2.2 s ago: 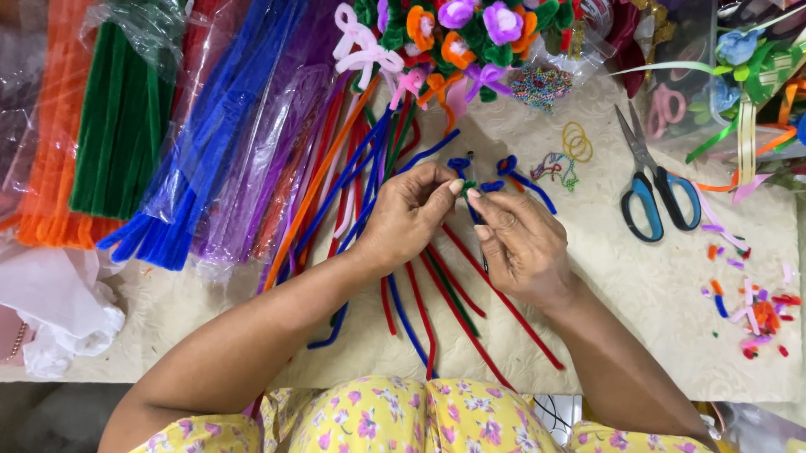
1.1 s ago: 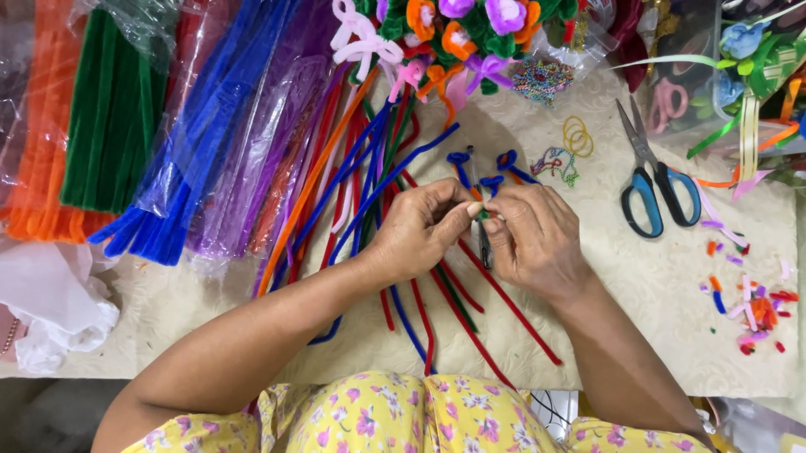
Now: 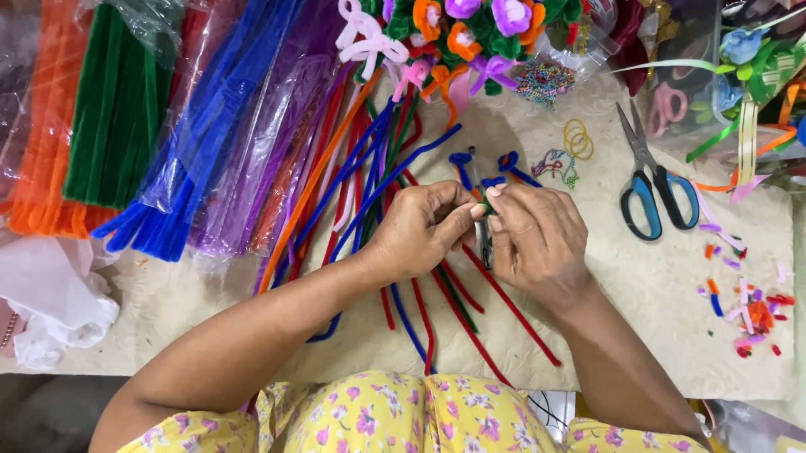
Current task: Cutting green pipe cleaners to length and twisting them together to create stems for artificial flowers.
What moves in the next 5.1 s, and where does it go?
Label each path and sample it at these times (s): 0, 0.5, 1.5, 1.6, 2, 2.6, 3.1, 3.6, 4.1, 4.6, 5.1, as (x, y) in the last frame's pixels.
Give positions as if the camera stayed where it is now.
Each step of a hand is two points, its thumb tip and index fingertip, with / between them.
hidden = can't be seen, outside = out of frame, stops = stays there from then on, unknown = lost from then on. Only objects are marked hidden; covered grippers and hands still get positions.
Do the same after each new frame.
short green pipe cleaner piece: (486, 208) (485, 216) (481, 209) (483, 212) (487, 213) (482, 217) (485, 203) (474, 192) (489, 224) (491, 226) (491, 211)
left hand: (476, 207)/(480, 217) (480, 216)/(484, 220) (471, 200)/(475, 212) (473, 203)/(477, 216) (474, 210)/(479, 221) (475, 215)/(481, 223) (491, 223)/(502, 189) (479, 201)/(483, 194) (485, 228)/(488, 215) (488, 225)/(487, 222) (487, 210)/(488, 204)
right hand: (492, 212)/(487, 192) (495, 215)/(483, 208) (476, 220)/(492, 196) (479, 221)/(494, 201) (484, 219)/(496, 209) (491, 211)/(487, 221) (506, 204)/(496, 213) (495, 209)/(490, 204) (498, 213)/(495, 213) (500, 217)/(494, 231) (503, 199)/(491, 214)

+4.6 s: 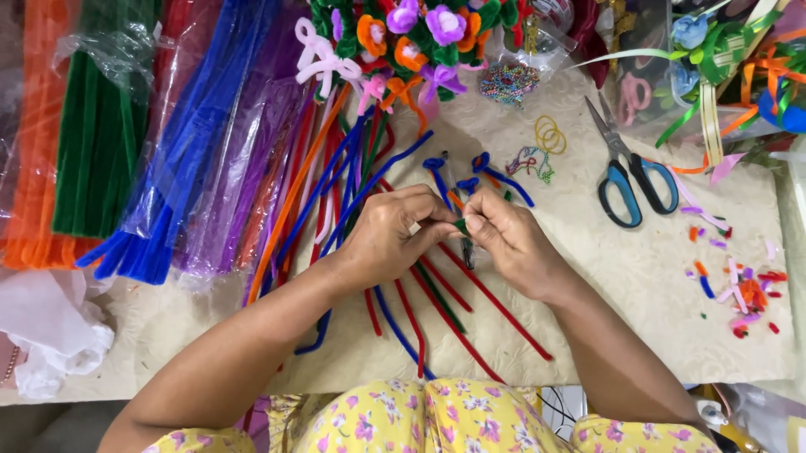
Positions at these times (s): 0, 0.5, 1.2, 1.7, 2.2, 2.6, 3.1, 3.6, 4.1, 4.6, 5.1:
short green pipe cleaner piece: (461, 225) (459, 211) (495, 189) (520, 168) (527, 171) (521, 204) stops
short green pipe cleaner pair: hidden hidden (494, 209) (494, 209) (494, 209) (494, 209) (494, 209) (495, 174) (499, 165) (541, 142) (494, 126)
left hand: (456, 225)/(455, 221) (453, 210)/(455, 204) (447, 211)/(456, 179) (503, 235)/(481, 211) (477, 201)/(469, 199) (470, 196)/(467, 195) (466, 188)/(467, 186) (467, 189)/(481, 176) (497, 187)/(511, 171) (522, 156)/(534, 152) (496, 130)/(507, 147)
right hand: (470, 216)/(467, 230) (472, 199)/(463, 214) (515, 185)/(507, 188) (536, 165)/(530, 169) (541, 173)/(537, 174) (528, 194)/(525, 188) (486, 224)/(484, 215) (496, 206)/(498, 197) (519, 180)/(525, 162) (543, 144)/(527, 115) (523, 140)/(509, 109)

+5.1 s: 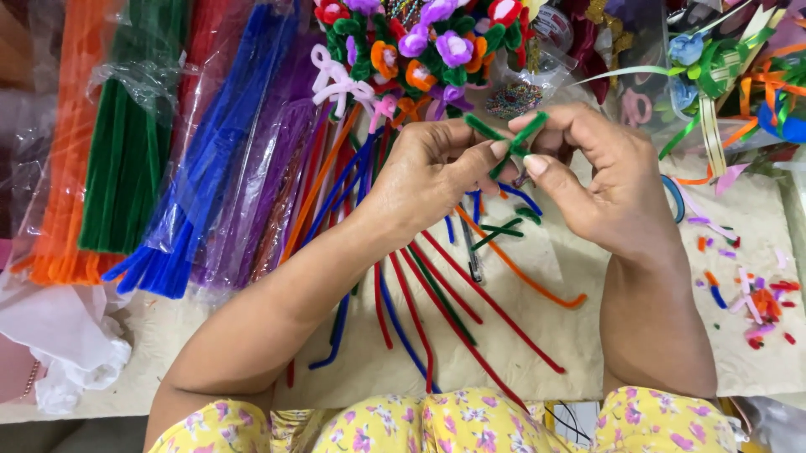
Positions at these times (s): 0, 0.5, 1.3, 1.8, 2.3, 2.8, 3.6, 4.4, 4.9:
short green pipe cleaner pair: (514, 142) (474, 139) (478, 135) (494, 126) (488, 145) (541, 144) (562, 147) (546, 123) (537, 126)
left hand: (504, 146)/(514, 161) (497, 136)/(497, 165) (501, 148)/(512, 141) (497, 140)/(502, 148) (479, 166)/(473, 182) (506, 169)/(512, 169) (522, 181)/(538, 195) (508, 160)/(511, 141) (498, 155)/(490, 163)
right hand: (530, 154)/(516, 126) (536, 134)/(506, 122) (543, 146)/(533, 116) (543, 131)/(537, 123) (501, 150)/(496, 143) (544, 128)/(543, 136) (554, 138)/(549, 146) (527, 131)/(540, 142) (515, 136)/(523, 143)

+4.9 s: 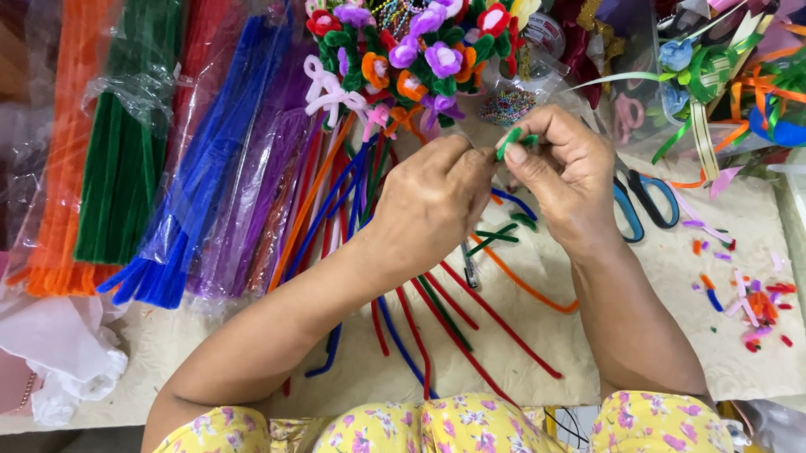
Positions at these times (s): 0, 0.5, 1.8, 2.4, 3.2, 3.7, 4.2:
short green pipe cleaner pair: (511, 142) (501, 139) (515, 149) (523, 152) (506, 168) (501, 179) (506, 179)
left hand: (489, 162)/(482, 170) (489, 148)/(497, 155) (498, 161)/(487, 125) (495, 171)/(516, 137) (487, 178)/(513, 143) (489, 170)/(499, 155) (505, 177)/(500, 183)
right hand: (507, 143)/(515, 149) (509, 144)/(512, 151) (513, 151)/(527, 164) (528, 167)/(536, 172) (518, 176)/(527, 182) (516, 166)/(519, 170) (518, 158)/(517, 167)

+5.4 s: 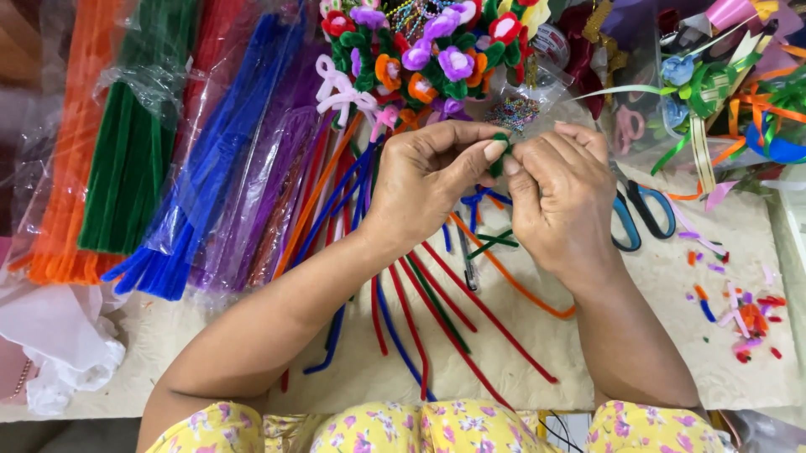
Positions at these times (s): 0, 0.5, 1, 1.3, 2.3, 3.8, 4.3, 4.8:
short green pipe cleaner pair: (500, 151) (491, 150) (500, 145) (500, 167) (492, 152) (475, 219) (473, 223) (466, 221)
left hand: (497, 150)/(503, 136) (486, 142)/(490, 136) (493, 147)/(515, 129) (497, 153)/(515, 154) (501, 146)/(502, 135) (480, 216)/(477, 205) (467, 215)/(465, 208) (473, 220)/(472, 214)
right hand: (515, 154)/(517, 178) (496, 160)/(495, 174) (500, 160)/(491, 180) (502, 174)/(482, 175) (497, 166)/(493, 190) (485, 221)/(477, 231) (465, 237)/(473, 210) (471, 230)/(477, 223)

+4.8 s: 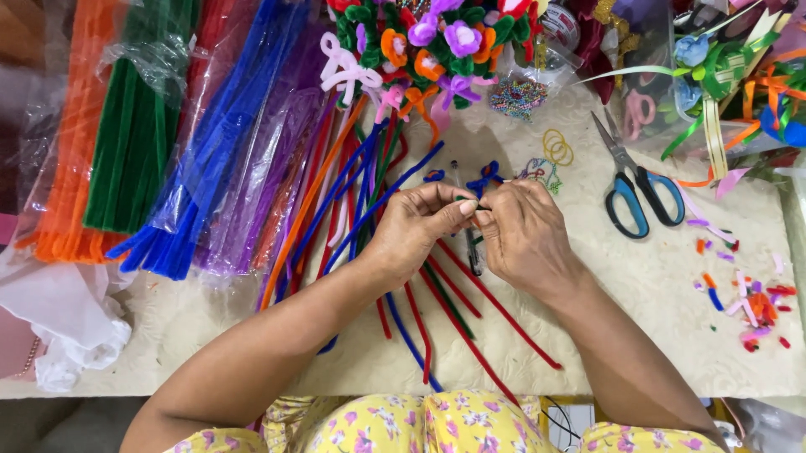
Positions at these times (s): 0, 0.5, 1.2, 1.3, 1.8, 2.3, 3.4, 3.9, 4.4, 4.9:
left hand: (479, 203)/(478, 197) (472, 198)/(473, 191) (474, 204)/(473, 198) (476, 207)/(476, 202) (459, 189)/(462, 189) (473, 201)/(472, 194) (465, 200)/(464, 201) stops
right hand: (476, 213)/(482, 206) (475, 213)/(478, 200) (488, 201)/(481, 206) (494, 201)/(486, 207) (480, 204)/(472, 184) (481, 206)/(476, 203) (472, 215)/(475, 209) (472, 217)/(473, 222) (469, 222)/(478, 228) (461, 224)/(472, 219)

